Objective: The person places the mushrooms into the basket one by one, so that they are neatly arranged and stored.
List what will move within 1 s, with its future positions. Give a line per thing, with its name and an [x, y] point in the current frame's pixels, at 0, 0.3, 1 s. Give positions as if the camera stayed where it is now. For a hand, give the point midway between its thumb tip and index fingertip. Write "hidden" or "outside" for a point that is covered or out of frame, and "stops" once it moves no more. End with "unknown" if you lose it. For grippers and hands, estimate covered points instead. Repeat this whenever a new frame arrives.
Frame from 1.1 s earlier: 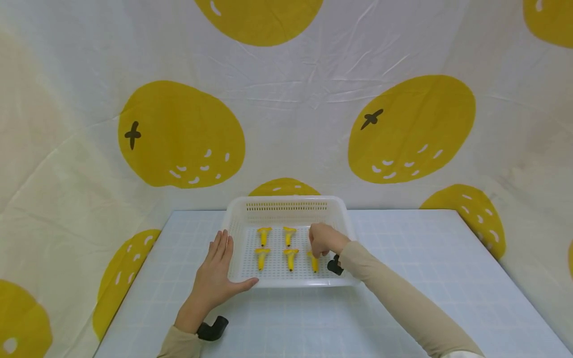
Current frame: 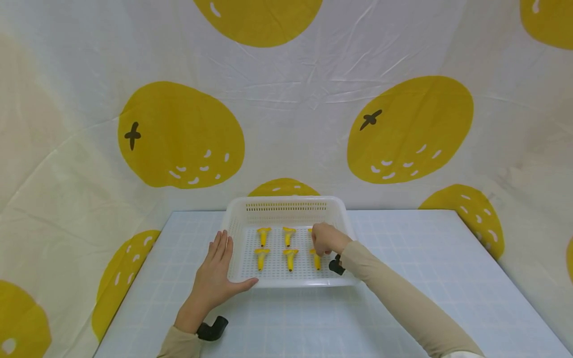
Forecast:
right hand: [317, 253] [317, 254] [320, 241]

